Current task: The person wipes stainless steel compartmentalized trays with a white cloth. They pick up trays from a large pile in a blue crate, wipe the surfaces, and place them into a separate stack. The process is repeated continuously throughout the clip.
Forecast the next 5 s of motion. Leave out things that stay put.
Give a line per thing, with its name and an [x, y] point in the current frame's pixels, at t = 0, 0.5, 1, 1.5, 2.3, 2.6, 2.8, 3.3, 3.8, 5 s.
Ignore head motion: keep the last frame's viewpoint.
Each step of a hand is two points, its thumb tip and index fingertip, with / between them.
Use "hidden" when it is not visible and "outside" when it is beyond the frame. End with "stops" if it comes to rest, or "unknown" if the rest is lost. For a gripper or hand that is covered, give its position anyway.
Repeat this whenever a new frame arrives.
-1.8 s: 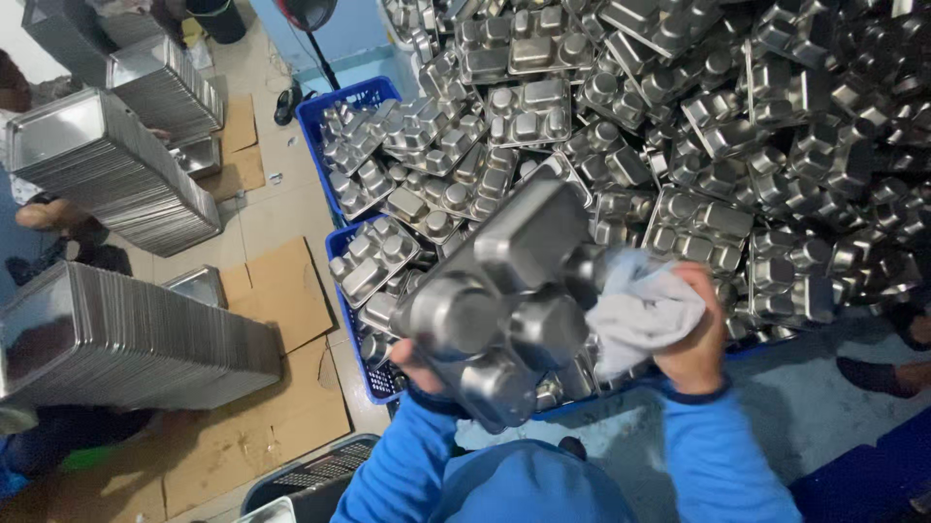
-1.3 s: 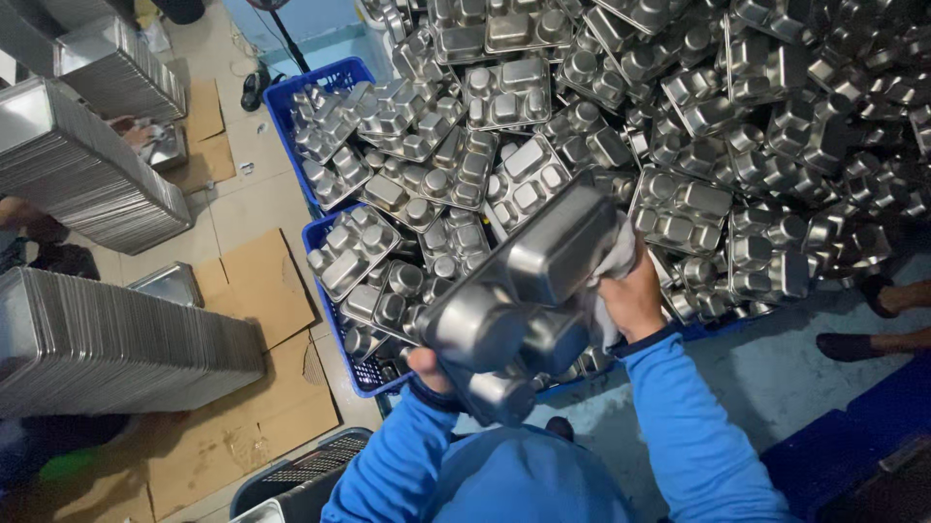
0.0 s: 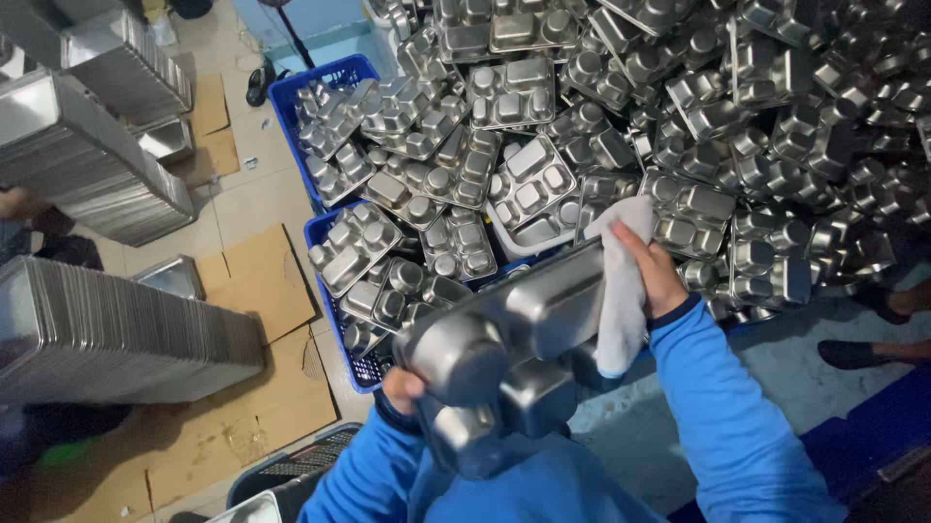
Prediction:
white cloth: [621, 288] [609, 320] [563, 347] [578, 337] [538, 240] [511, 309] [478, 276] [587, 208] [583, 251] [470, 291]
steel compartment tray: [509, 349] [463, 300] [502, 258] [530, 239] [523, 268] [512, 274] [539, 239] [507, 284] [512, 281] [518, 219]
left hand: [433, 403]/[479, 319] [356, 329]/[397, 273] [482, 405]/[485, 288] [447, 307]/[406, 253] [452, 307]/[467, 273] [452, 302]/[460, 265] [466, 283]/[470, 254] [432, 291]/[452, 271] [449, 313]/[459, 270] [443, 307]/[442, 255]
right hand: [621, 231]/[604, 238] [614, 267]/[590, 259] [590, 289]/[541, 289] [584, 287]/[586, 272] [520, 323]/[516, 272] [506, 306]/[496, 273] [484, 332]/[472, 305] [612, 275]/[587, 227] [615, 228]/[600, 192] [472, 355]/[473, 307]

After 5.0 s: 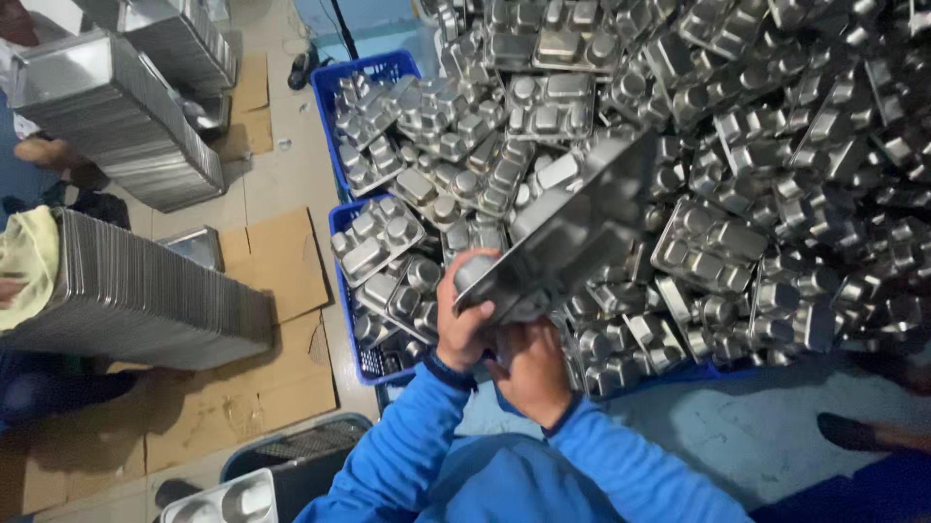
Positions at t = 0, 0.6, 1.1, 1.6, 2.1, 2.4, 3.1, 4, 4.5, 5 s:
white cloth: [502, 298] [667, 301] [659, 323] [651, 343] [545, 310] [401, 403] [315, 477] [550, 345] [486, 304] [488, 276]
steel compartment tray: [564, 232] [515, 224] [675, 311] [609, 302] [440, 348] [353, 466] outside stops
steel compartment tray: [419, 296] [419, 296] [419, 296] [419, 296] [419, 296] [419, 296] [419, 296] [419, 296] [448, 243] [468, 177]
left hand: [479, 311]/[483, 259] [412, 278]/[436, 257] [536, 331]/[548, 319] [653, 426]/[637, 406] [311, 474]/[344, 433] outside/[202, 511] [260, 506]/[253, 492] [538, 373]/[530, 343] [446, 260]/[418, 245] [479, 265]/[482, 254]
right hand: [496, 363]/[504, 315] [753, 306]/[694, 261] [696, 346]/[644, 318] [655, 364]/[626, 359] [552, 291]/[537, 291] [368, 391]/[363, 395] [324, 445]/[310, 453] [578, 347]/[556, 341] [514, 283]/[492, 285] [499, 268]/[491, 263]

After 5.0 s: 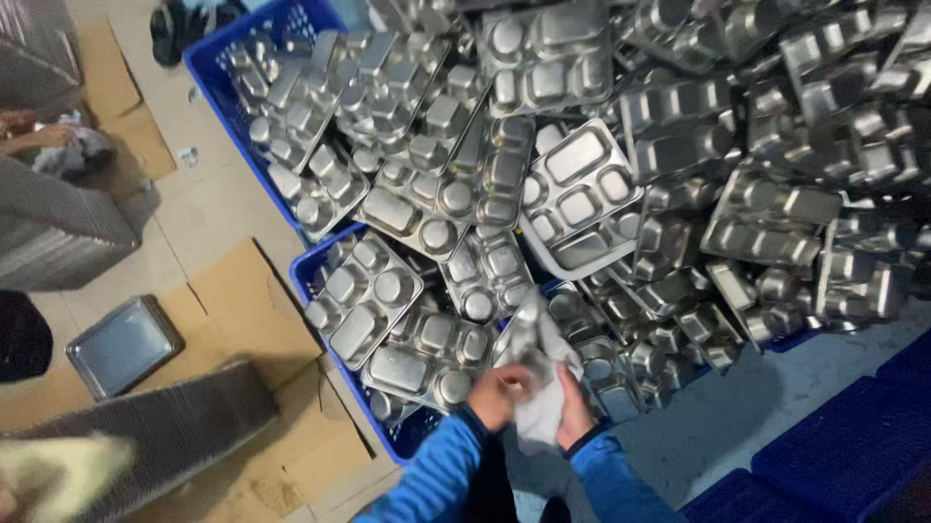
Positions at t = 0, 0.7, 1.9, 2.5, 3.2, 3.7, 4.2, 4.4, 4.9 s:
white cloth: [544, 381] outside outside outside outside outside outside outside outside
steel compartment tray: [521, 349] [697, 490] outside outside outside outside outside outside outside
left hand: [534, 383]/[532, 363] [648, 440]/[672, 398] outside outside outside outside outside outside outside
right hand: [557, 369]/[540, 356] outside/[783, 503] outside outside outside outside outside outside outside

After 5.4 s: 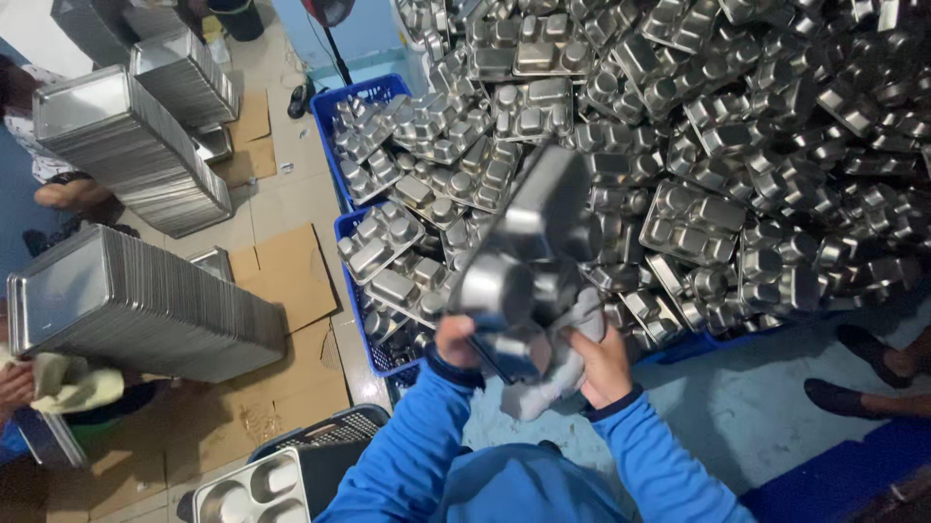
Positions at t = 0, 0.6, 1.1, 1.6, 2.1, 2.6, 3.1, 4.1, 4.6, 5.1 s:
white cloth: [560, 363] [626, 317] [704, 272] [667, 271] [605, 372] [628, 330] [646, 297] [723, 252] [713, 228] [628, 245]
steel compartment tray: [524, 261] [553, 297] [611, 301] [579, 309] [578, 247] [630, 259] [582, 252] [735, 269] [638, 257] [614, 181]
left hand: [466, 319]/[498, 271] [456, 347]/[497, 298] [523, 414]/[558, 314] [501, 381]/[541, 308] [533, 319]/[538, 260] [586, 342]/[552, 282] [521, 296]/[519, 277] [646, 304]/[651, 268] [570, 278]/[577, 253] [540, 228]/[552, 203]
right hand: [565, 337]/[585, 298] [620, 271]/[619, 243] [696, 245]/[720, 223] [651, 219]/[634, 207] [612, 299]/[573, 289] [648, 297]/[643, 284] [623, 291]/[646, 255] [714, 283]/[718, 251] [690, 244]/[714, 210] [635, 248]/[634, 221]

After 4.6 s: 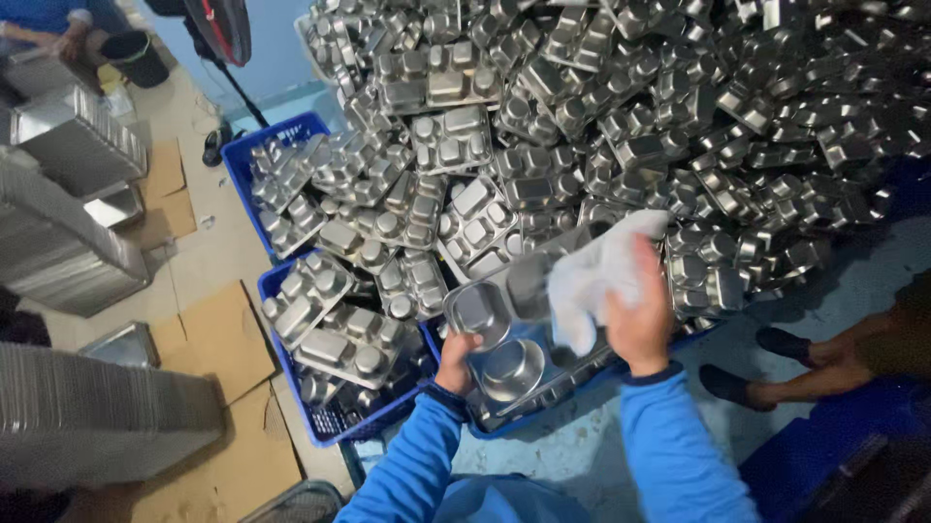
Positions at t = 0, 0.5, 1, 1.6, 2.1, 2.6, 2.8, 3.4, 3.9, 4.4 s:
white cloth: [599, 279] [521, 305] [508, 300] [542, 319] [559, 334] [448, 465] [410, 474] outside outside [439, 436]
steel compartment tray: [527, 323] [507, 272] [495, 259] [496, 254] [520, 308] [438, 345] [392, 449] outside outside outside
left hand: [475, 340]/[484, 308] [430, 298]/[444, 266] [425, 279]/[434, 247] [435, 336]/[446, 301] [465, 394]/[459, 342] [396, 438]/[384, 395] [328, 512]/[326, 458] outside outside [413, 440]/[423, 417]
right hand: [579, 299]/[598, 259] [530, 306]/[523, 280] [485, 330]/[491, 285] [557, 329]/[559, 293] [560, 328]/[561, 308] [458, 478]/[430, 452] [420, 456]/[375, 440] outside [242, 512]/[225, 493] [459, 422]/[444, 387]

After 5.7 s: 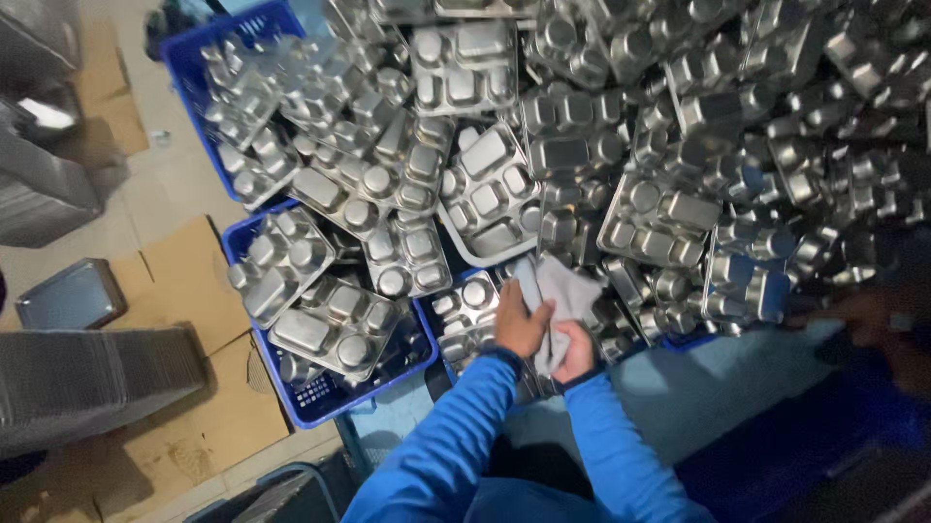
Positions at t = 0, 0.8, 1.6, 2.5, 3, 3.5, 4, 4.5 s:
white cloth: [556, 302] [615, 266] [655, 269] [598, 244] [527, 344] [540, 392] [638, 302] [580, 346]
steel compartment tray: [575, 134] [575, 134] [565, 112] [493, 304] [436, 294] [458, 370] [486, 338] [504, 397]
left hand: [545, 300]/[513, 276] [534, 206]/[531, 206] [537, 124]/[540, 130] [396, 356]/[417, 356] [399, 418]/[424, 381] [372, 399]/[380, 375] [382, 411]/[399, 382] [430, 460]/[413, 388]
right hand: [560, 319]/[546, 304] [638, 258]/[622, 254] [665, 258]/[653, 256] [589, 238]/[580, 223] [522, 343]/[518, 328] [565, 415]/[549, 403] [636, 291]/[657, 256] [537, 441]/[502, 396]

